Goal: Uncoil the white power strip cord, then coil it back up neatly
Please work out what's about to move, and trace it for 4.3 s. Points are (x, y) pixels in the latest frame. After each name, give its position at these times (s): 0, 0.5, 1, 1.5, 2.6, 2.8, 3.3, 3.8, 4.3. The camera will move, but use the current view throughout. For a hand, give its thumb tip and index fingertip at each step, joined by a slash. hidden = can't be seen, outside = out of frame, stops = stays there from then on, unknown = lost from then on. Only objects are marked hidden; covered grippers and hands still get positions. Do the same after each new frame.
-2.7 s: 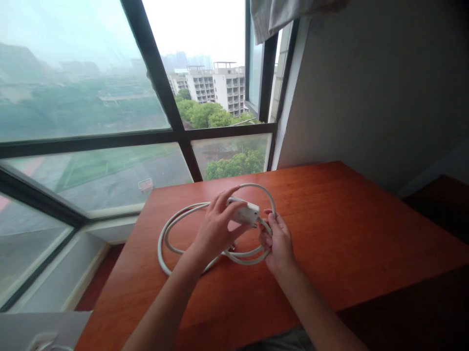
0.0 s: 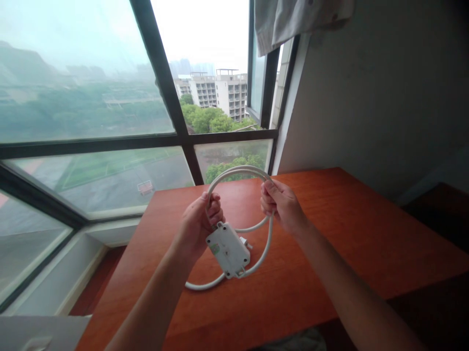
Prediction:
white power strip with cord: (228, 249) (219, 261) (192, 237) (189, 246) (195, 253) (198, 240) (208, 213) (176, 252) (200, 228)
left hand: (212, 193)/(218, 200) (213, 195)/(215, 201) (151, 170)/(155, 184) (141, 175)/(143, 187) (165, 194)/(171, 205) (165, 188)/(171, 198) (154, 177)/(164, 187) (183, 202)/(184, 210) (157, 168)/(167, 182)
right hand: (268, 181)/(266, 194) (262, 189)/(261, 202) (269, 236)/(261, 235) (283, 198)/(281, 192) (298, 125)/(304, 124) (304, 111)/(307, 112) (275, 173)/(276, 172) (300, 148)/(296, 143) (252, 186)/(252, 187)

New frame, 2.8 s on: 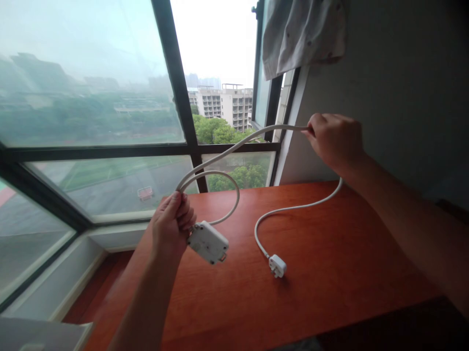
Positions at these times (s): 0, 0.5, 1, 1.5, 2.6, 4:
white power strip with cord: (209, 242) (217, 218) (187, 253) (210, 231) (184, 242) (228, 228)
left hand: (182, 193)/(186, 202) (174, 183)/(180, 192) (196, 206)/(196, 214) (181, 176)/(187, 187) (198, 193)/(197, 202) (188, 193)/(194, 202)
right hand: (305, 131)/(308, 131) (279, 183)/(279, 182) (302, 162)/(298, 157) (257, 194)/(256, 196) (315, 181)/(308, 183) (269, 194)/(264, 194)

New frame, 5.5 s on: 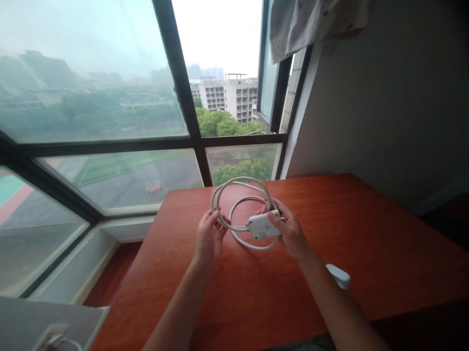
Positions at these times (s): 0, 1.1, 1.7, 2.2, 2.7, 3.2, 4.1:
white power strip with cord: (264, 225) (260, 253) (246, 237) (241, 192) (196, 219) (214, 213) (244, 216)
left hand: (220, 212)/(219, 210) (224, 187)/(224, 193) (214, 152)/(215, 160) (174, 79)/(174, 89) (172, 126)/(177, 127) (183, 127)/(182, 129) (184, 137)/(191, 142)
right hand: (270, 213)/(266, 210) (286, 201)/(288, 199) (290, 151)/(286, 151) (285, 151)/(274, 161) (279, 156)/(281, 157) (277, 147)/(281, 152) (275, 152)/(268, 159)

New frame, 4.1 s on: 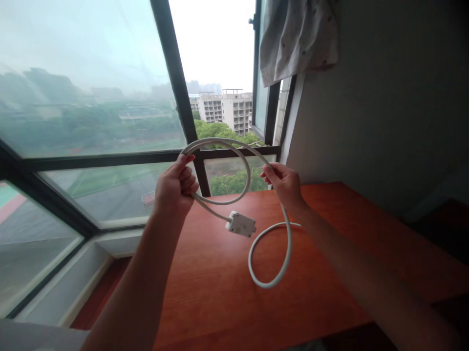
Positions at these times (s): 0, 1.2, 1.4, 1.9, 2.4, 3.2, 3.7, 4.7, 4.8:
white power strip with cord: (241, 224) (229, 222) (231, 217) (244, 214) (252, 236) (248, 221) (271, 206) (277, 212) (279, 215)
left hand: (187, 154)/(193, 158) (189, 175)/(193, 178) (184, 169)/(190, 171) (177, 179)/(186, 177) (196, 204)/(202, 204) (212, 209)/(218, 206) (222, 229)/(228, 228) (242, 249)/(242, 249) (239, 247)/(240, 251)
right hand: (267, 166)/(262, 172) (260, 216)/(253, 208) (247, 199)/(246, 190) (237, 200)/(237, 195) (248, 224)/(251, 230) (255, 249)/(249, 231) (265, 224)/(268, 229) (275, 233)/(272, 240) (275, 234)/(272, 244)

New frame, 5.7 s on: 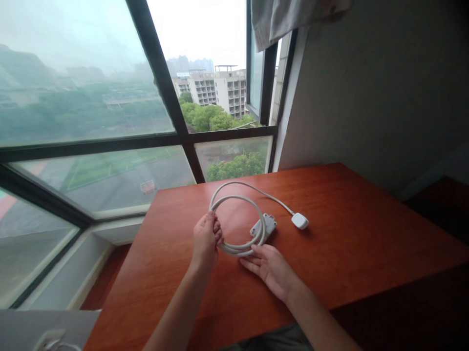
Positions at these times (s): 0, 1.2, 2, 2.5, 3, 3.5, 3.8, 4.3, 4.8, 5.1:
white power strip with cord: (263, 228) (244, 232) (247, 225) (252, 220) (253, 219) (251, 221) (251, 220) (252, 225) (246, 226) (246, 227)
left hand: (216, 211)/(216, 221) (198, 205)/(199, 213) (194, 204)/(197, 212) (199, 208)/(202, 213) (203, 211)/(203, 214) (202, 213)/(206, 211) (203, 214)/(206, 213) (207, 213)/(207, 215) (217, 214)/(216, 218) (218, 215)/(219, 217)
right hand: (252, 246)/(249, 247) (276, 195)/(276, 200) (264, 225)/(263, 231) (253, 230)/(253, 232) (252, 228)/(252, 230) (237, 235)/(242, 241) (241, 232)/(246, 242) (256, 220)/(265, 220) (255, 218)/(253, 219) (255, 218)/(253, 218)

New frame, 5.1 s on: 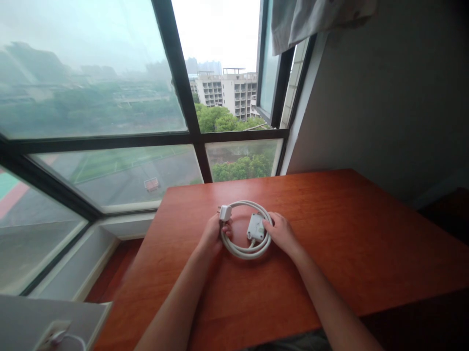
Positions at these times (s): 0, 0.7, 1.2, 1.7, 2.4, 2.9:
white power strip with cord: (256, 228) (255, 227) (255, 227) (257, 228) (293, 211) (310, 210)
left hand: (228, 215)/(230, 216) (228, 215)/(227, 209) (235, 225)/(226, 220) (232, 224)/(232, 221) (270, 207)/(273, 206) (291, 201)/(284, 196)
right hand: (265, 220)/(262, 219) (270, 220)/(267, 210) (269, 222)/(265, 217) (271, 227)/(269, 221) (305, 213)/(301, 206) (326, 211)/(326, 205)

